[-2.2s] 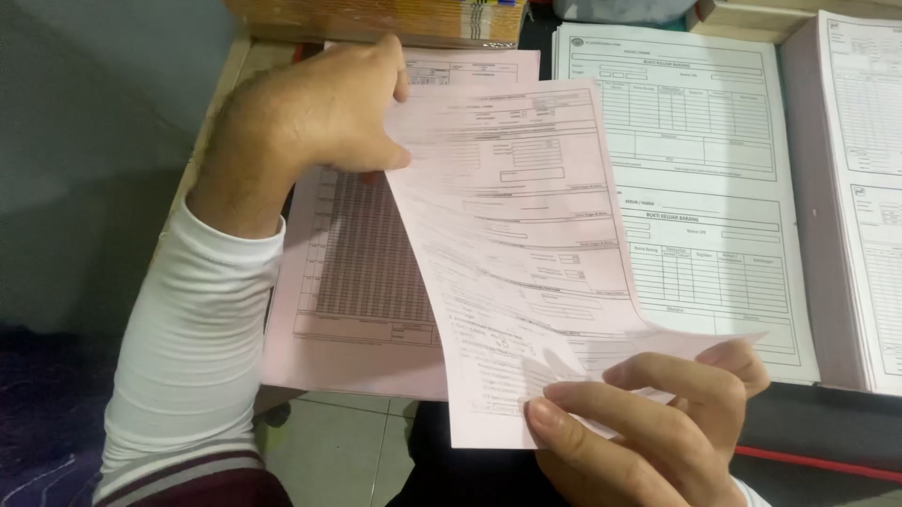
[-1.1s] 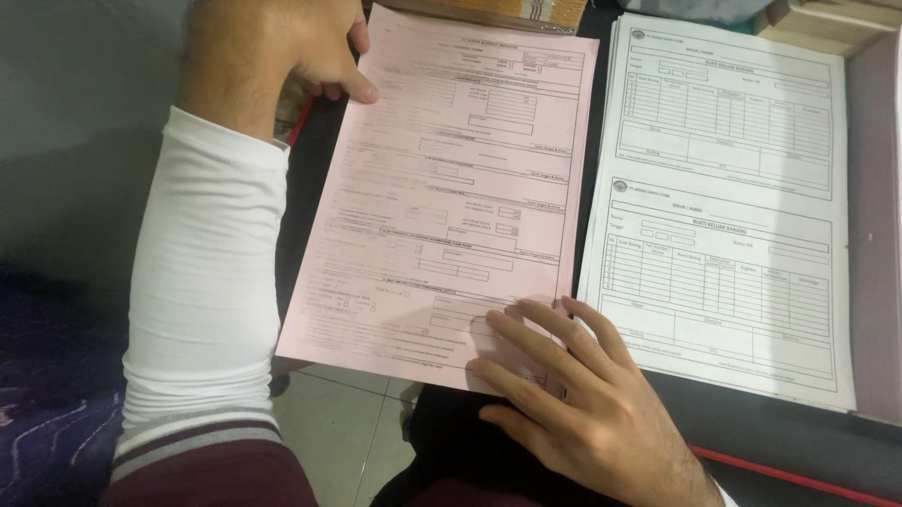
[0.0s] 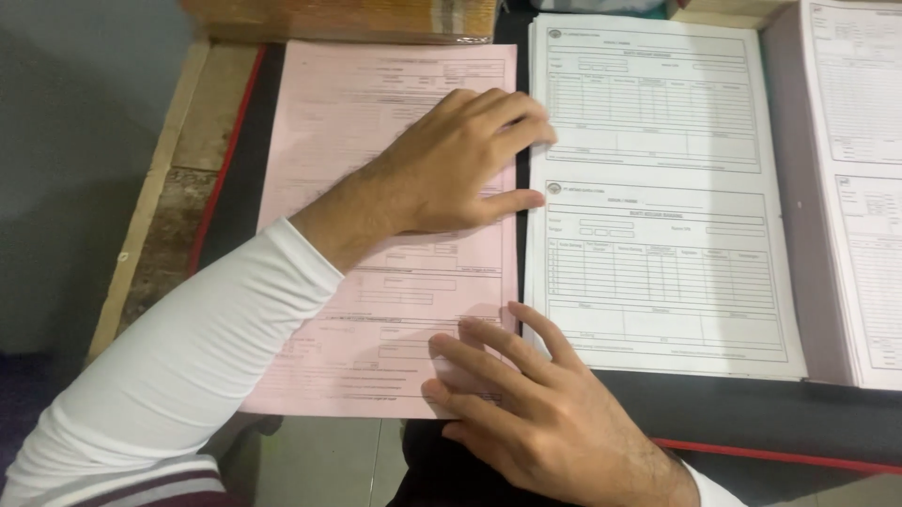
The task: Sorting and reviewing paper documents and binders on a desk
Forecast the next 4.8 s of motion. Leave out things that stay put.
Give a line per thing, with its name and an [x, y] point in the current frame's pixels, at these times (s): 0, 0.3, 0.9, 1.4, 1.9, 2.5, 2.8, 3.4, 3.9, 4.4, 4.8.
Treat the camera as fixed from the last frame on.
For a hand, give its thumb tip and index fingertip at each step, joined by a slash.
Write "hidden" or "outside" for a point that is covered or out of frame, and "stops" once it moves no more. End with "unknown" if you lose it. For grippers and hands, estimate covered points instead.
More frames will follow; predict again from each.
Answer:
white form with two dense tables: [860, 172] [860, 172] [860, 172] outside outside [801, 151] [711, 164] [653, 159] stops
left hand: [541, 207]/[553, 145] [532, 199]/[541, 148] [520, 195]/[535, 139] [509, 197]/[526, 142] [514, 200]/[527, 140] [542, 200]/[556, 140] [542, 185]/[557, 120] [544, 194]/[572, 126] [568, 214]/[584, 123] [569, 223]/[608, 138] [567, 227]/[605, 133]
right hand: [441, 423]/[432, 385] [463, 434]/[444, 415] [840, 323]/[867, 277] [847, 318]/[870, 280] outside [764, 309]/[745, 315] [683, 319]/[675, 314] [644, 326]/[664, 282] [609, 332]/[640, 231] [612, 343]/[642, 248] [664, 409]/[695, 317]

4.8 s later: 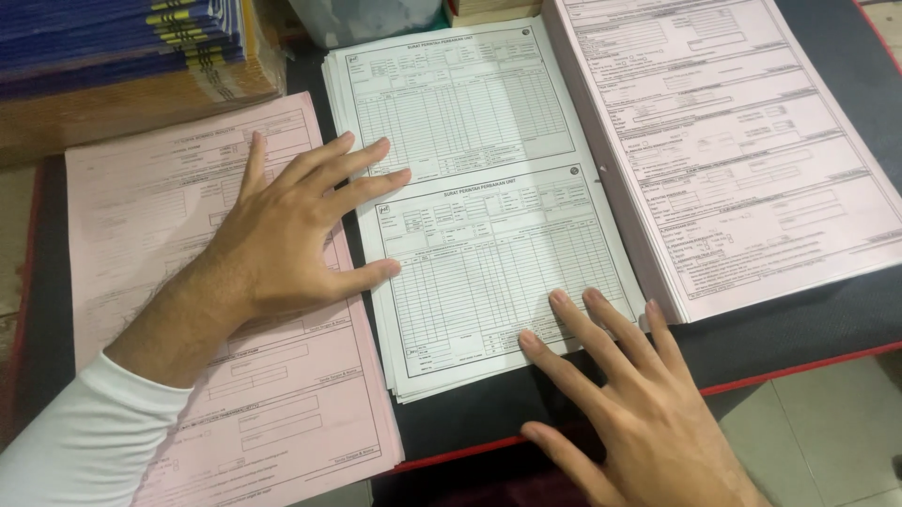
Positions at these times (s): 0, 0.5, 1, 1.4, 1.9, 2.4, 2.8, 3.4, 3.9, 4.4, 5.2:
pink form with dark printed sections: [716, 124] [716, 124] [723, 127] [727, 125] [736, 137] [738, 157] [684, 155] [449, 236] [274, 276] [221, 290] [232, 290]
left hand: [396, 275]/[408, 174] [398, 270]/[412, 170] [397, 269]/[412, 168] [396, 269]/[414, 170] [398, 268]/[414, 170] [398, 267]/[414, 171] [409, 257]/[416, 169] [344, 141]/[333, 111] [152, 241]/[179, 204] [113, 252]/[147, 212] [163, 189]/[108, 215]
right hand: [525, 433]/[521, 338] [686, 282]/[722, 212] [703, 265]/[713, 213] [738, 241]/[741, 228] [715, 313]/[734, 269] [810, 337]/[759, 304] [753, 289]/[715, 321] [493, 423]/[472, 406] [381, 399]/[379, 406] [313, 454]/[288, 450] [316, 479]/[293, 454]

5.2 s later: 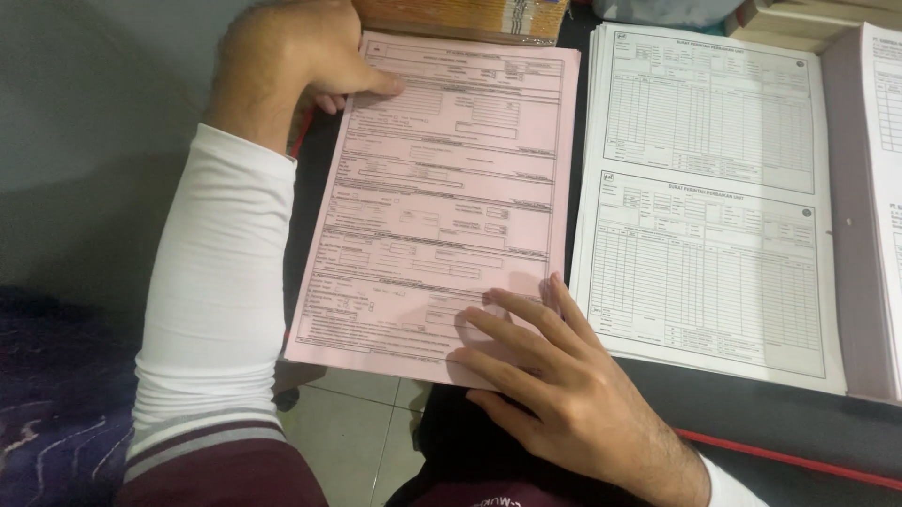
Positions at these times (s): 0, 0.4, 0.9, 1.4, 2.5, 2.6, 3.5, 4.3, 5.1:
white delivery receipt form: [888, 194] [888, 194] [888, 194] [888, 194] [888, 194] [888, 194] [888, 194] [888, 194] outside
left hand: [406, 93]/[353, 98] [419, 97]/[362, 100] [545, 165]/[566, 122] [546, 172]/[557, 116] [547, 154]/[564, 89] [547, 152]/[565, 88] [541, 148]/[560, 88] [573, 256]/[630, 191] [581, 261]/[637, 190]
right hand: [467, 390]/[459, 359] [465, 398]/[459, 359] [466, 400]/[457, 364] [465, 403]/[457, 362] [458, 407]/[463, 358] [461, 404]/[466, 357] [877, 346]/outside outside outside

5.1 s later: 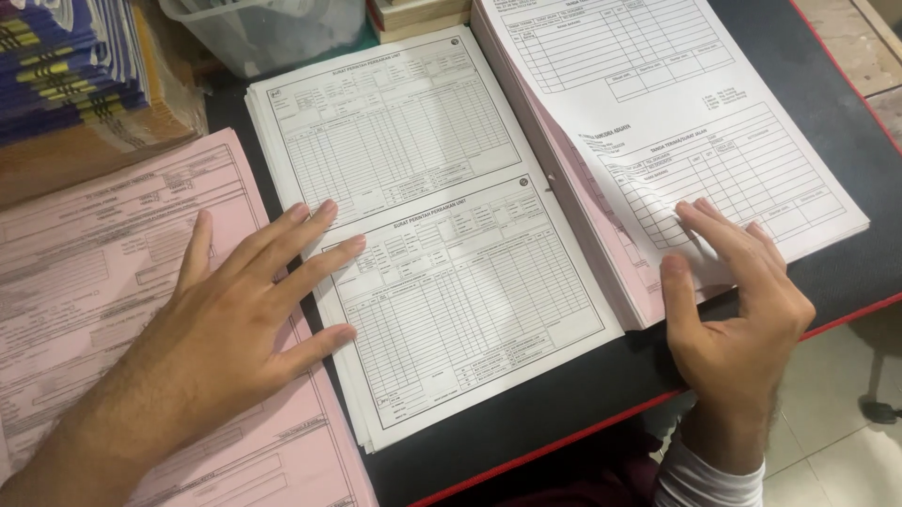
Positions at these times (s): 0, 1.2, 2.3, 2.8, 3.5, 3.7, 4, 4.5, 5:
white delivery receipt form: [662, 110] [444, 211] [431, 194] stops
left hand: [350, 336]/[362, 240] [343, 306]/[314, 185] [357, 314]/[337, 212] [363, 324]/[341, 212] [372, 310]/[341, 199] [369, 312]/[337, 198] [372, 309]/[342, 199] [375, 306]/[348, 195] [378, 312]/[348, 204]
right hand: [676, 252]/[683, 219] [459, 438]/[426, 400] [437, 394]/[433, 325] [434, 391]/[431, 323] [459, 374]/[426, 266] [452, 332]/[404, 206] [442, 244]/[367, 99] [502, 389]/[362, 206] [460, 254]/[368, 84]

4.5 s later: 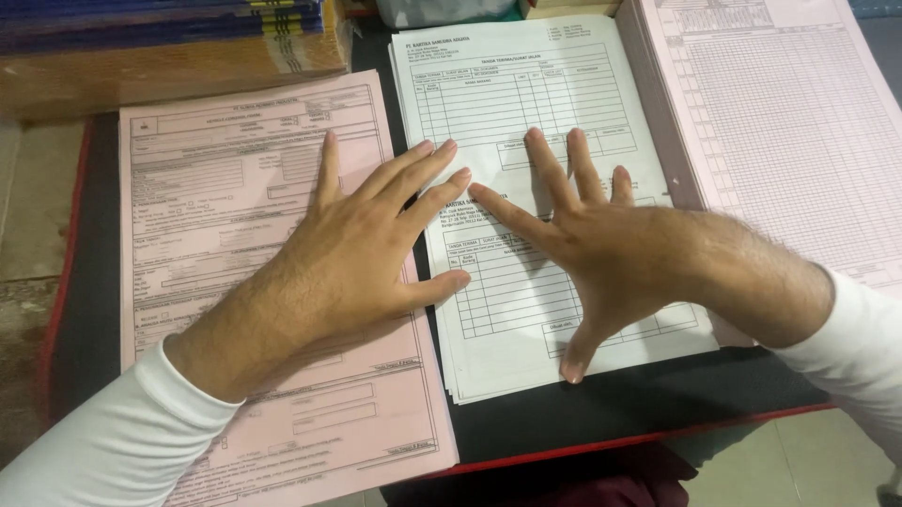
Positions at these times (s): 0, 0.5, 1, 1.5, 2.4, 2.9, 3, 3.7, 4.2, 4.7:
pink form with fine grid: [786, 138] [786, 138] [786, 138] [786, 138] [786, 138] [849, 146] [832, 145] [465, 325] [293, 312] [242, 347]
left hand: [469, 281]/[469, 169] [472, 287]/[465, 177] [473, 288]/[465, 175] [475, 288]/[469, 177] [482, 290]/[480, 183] [486, 291]/[484, 187] [483, 292]/[481, 189] [393, 351]/[395, 155] [141, 332]/[190, 168] [100, 269]/[70, 285]
right hand: [572, 390]/[475, 182] [557, 250]/[506, 67] [582, 318]/[505, 121] [599, 463]/[576, 289] [776, 307]/[793, 244] [877, 282]/[888, 221] outside/[893, 232] outside/[411, 465] [306, 497]/[282, 494] outside

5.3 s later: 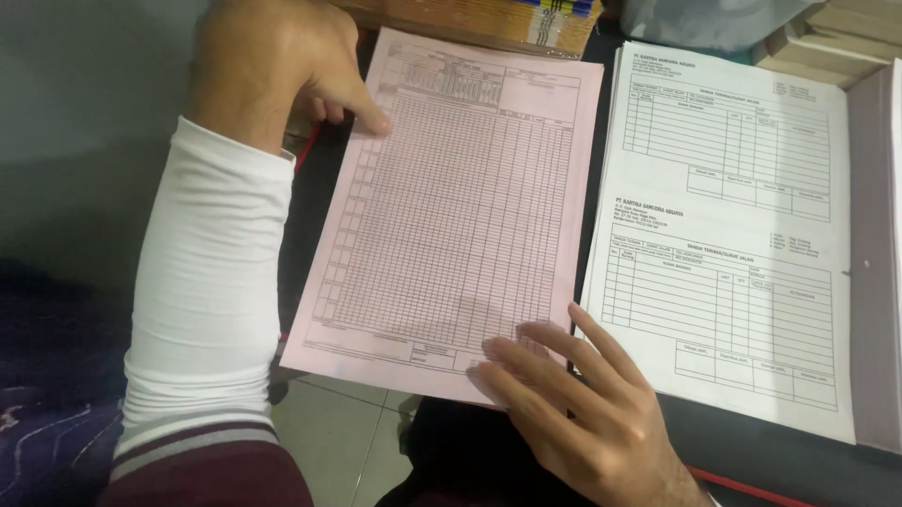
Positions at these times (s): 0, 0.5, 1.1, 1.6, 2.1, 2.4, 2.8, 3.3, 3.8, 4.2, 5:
left hand: [389, 137]/[336, 131] [406, 102]/[352, 110] [498, 74]/[479, 52] [588, 183]/[611, 114] [578, 181]/[626, 119] [574, 174]/[622, 133] [574, 176]/[621, 132] [567, 175]/[614, 132] [571, 175]/[618, 132] [572, 175]/[620, 130] [583, 178]/[632, 134]
right hand: [492, 393]/[483, 372] [480, 412]/[478, 362] [482, 410]/[480, 360] [484, 416]/[487, 366] [678, 401]/[690, 371] outside outside outside outside outside outside/[860, 381]

